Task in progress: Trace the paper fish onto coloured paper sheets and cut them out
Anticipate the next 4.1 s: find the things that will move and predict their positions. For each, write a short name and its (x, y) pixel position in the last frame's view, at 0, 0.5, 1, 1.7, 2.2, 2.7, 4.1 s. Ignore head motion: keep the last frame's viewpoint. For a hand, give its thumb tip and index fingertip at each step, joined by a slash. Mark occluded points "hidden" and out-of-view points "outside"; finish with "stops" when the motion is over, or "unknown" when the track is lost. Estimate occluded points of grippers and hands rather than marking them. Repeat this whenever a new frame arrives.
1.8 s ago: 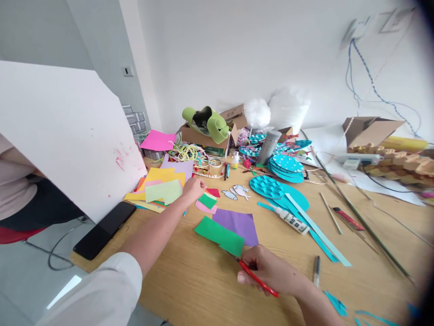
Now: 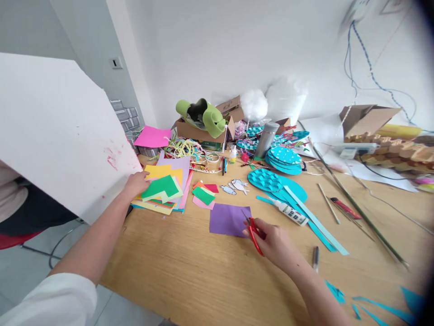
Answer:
red-handled scissors: (253, 235) (255, 235) (269, 223) (272, 221) (278, 217) (263, 225) (254, 230)
purple paper sheet: (230, 220) (234, 225) (237, 231) stops
white paper fish template: (228, 189) (228, 189) (228, 189) (230, 188) (257, 212) (252, 233) (247, 222)
left hand: (156, 180)/(154, 177) (232, 242)/(241, 231) (233, 205)/(235, 204) (230, 192)/(225, 186) (256, 217)/(245, 211) (231, 231)/(240, 234) (241, 241)/(247, 233)
right hand: (245, 230)/(253, 237) (247, 228)/(257, 240) (258, 215)/(269, 230) (263, 214)/(273, 228) (263, 214)/(265, 214) (257, 229)/(260, 232) (257, 230)/(252, 227)

